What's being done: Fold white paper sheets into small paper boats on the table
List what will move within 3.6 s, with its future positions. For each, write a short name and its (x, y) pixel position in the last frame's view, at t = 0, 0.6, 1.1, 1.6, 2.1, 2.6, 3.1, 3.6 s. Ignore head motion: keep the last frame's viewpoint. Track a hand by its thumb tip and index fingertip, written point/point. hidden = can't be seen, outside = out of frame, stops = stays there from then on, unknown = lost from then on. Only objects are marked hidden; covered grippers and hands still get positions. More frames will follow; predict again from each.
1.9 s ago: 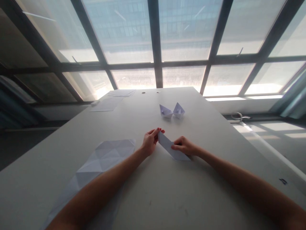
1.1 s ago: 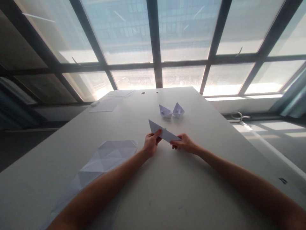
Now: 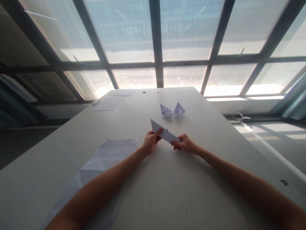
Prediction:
white paper boat: (166, 135) (166, 131) (167, 131) (167, 132) (164, 130) (170, 142) stops
left hand: (162, 130)/(163, 130) (158, 127)/(158, 127) (154, 125)/(155, 127) (151, 124)/(154, 124) (165, 133)/(164, 128) (171, 141)/(172, 136) (169, 142)/(170, 141) (168, 142)/(171, 138)
right hand: (171, 144)/(174, 148) (179, 131)/(177, 140) (182, 129)/(182, 136) (182, 129)/(179, 135) (174, 141)/(171, 138) (173, 139)/(174, 143) (176, 141)/(177, 143) (175, 141)/(174, 141)

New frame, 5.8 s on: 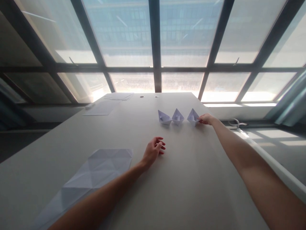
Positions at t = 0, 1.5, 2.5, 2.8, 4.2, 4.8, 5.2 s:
creased white paper sheet: (93, 180) (93, 180) (175, 174) (174, 172) (176, 171) (175, 168) (177, 172)
left hand: (163, 143)/(163, 139) (141, 137)/(145, 135) (177, 158)/(178, 144) (170, 150)/(166, 138) (169, 150)/(168, 139) (167, 148)/(166, 136) (171, 152)/(174, 143)
right hand: (197, 117)/(198, 119) (172, 142)/(176, 149) (171, 144)/(170, 138) (172, 145)/(174, 137) (171, 145)/(173, 135) (182, 142)/(184, 133) (172, 152)/(168, 141)

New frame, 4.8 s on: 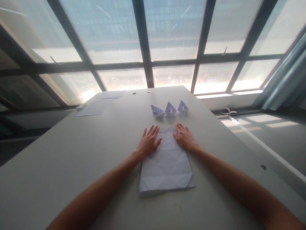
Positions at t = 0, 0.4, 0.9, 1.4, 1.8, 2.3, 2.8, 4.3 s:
creased white paper sheet: (166, 154) (167, 156) (168, 157) (168, 156) (168, 155) (168, 156) (168, 155) (166, 139)
left hand: (161, 140)/(160, 129) (165, 144)/(168, 134) (167, 146)/(168, 136) (164, 143)/(167, 135) (162, 142)/(159, 133) (167, 146)/(167, 136) (162, 141)/(163, 134) (153, 129)/(154, 130)
right hand: (175, 134)/(176, 125) (166, 143)/(162, 133) (174, 137)/(174, 129) (167, 143)/(164, 133) (174, 136)/(174, 129) (173, 137)/(170, 130) (172, 139)/(170, 131) (177, 129)/(178, 129)

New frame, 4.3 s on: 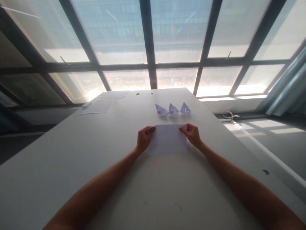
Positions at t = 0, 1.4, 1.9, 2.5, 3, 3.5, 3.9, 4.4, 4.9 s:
creased white paper sheet: (168, 138) (168, 144) (166, 145) (170, 147) (170, 147) (171, 145) (168, 142) stops
left hand: (155, 128)/(156, 130) (171, 150)/(170, 135) (160, 137)/(159, 130) (171, 151)/(174, 138) (171, 151)/(173, 137) (171, 153)/(174, 139) (168, 144)/(166, 134) (164, 142)/(167, 136) (166, 143)/(167, 134)
right hand: (179, 130)/(180, 129) (168, 142)/(168, 133) (172, 139)/(173, 130) (173, 141)/(169, 133) (171, 140)/(171, 132) (178, 135)/(176, 128) (170, 141)/(169, 133) (175, 138)/(169, 134) (170, 143)/(169, 133)

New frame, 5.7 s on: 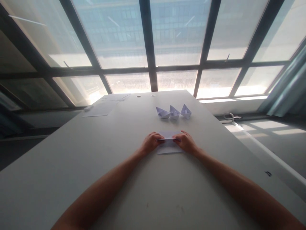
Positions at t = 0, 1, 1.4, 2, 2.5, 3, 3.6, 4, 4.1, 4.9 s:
left hand: (165, 141)/(166, 140) (170, 147)/(172, 137) (173, 149)/(172, 136) (170, 148)/(161, 136) (170, 146)/(165, 133) (173, 153)/(170, 137) (173, 151)/(172, 139) (170, 143)/(172, 143) (168, 140)/(169, 142) (169, 146)/(172, 138)
right hand: (174, 140)/(172, 139) (177, 138)/(176, 129) (170, 144)/(169, 135) (174, 141)/(176, 132) (171, 145)/(167, 136) (175, 140)/(175, 132) (180, 138)/(180, 130) (174, 139)/(170, 138) (171, 144)/(169, 141) (181, 134)/(181, 128)

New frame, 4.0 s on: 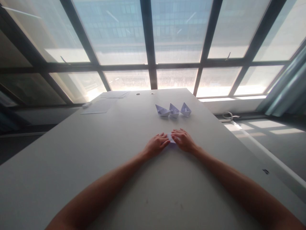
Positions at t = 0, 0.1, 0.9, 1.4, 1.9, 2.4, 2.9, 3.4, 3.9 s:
left hand: (169, 142)/(171, 141) (167, 138)/(169, 140) (168, 144)/(171, 136) (169, 145)/(172, 141) (171, 147)/(170, 135) (169, 144)/(170, 137) (168, 144)/(168, 134) stops
right hand: (173, 137)/(170, 136) (171, 142)/(168, 139) (180, 132)/(180, 126) (171, 142)/(168, 134) (174, 137)/(174, 129) (180, 133)/(180, 127) (180, 130)/(180, 124) (178, 131)/(173, 133) (171, 141)/(167, 138)

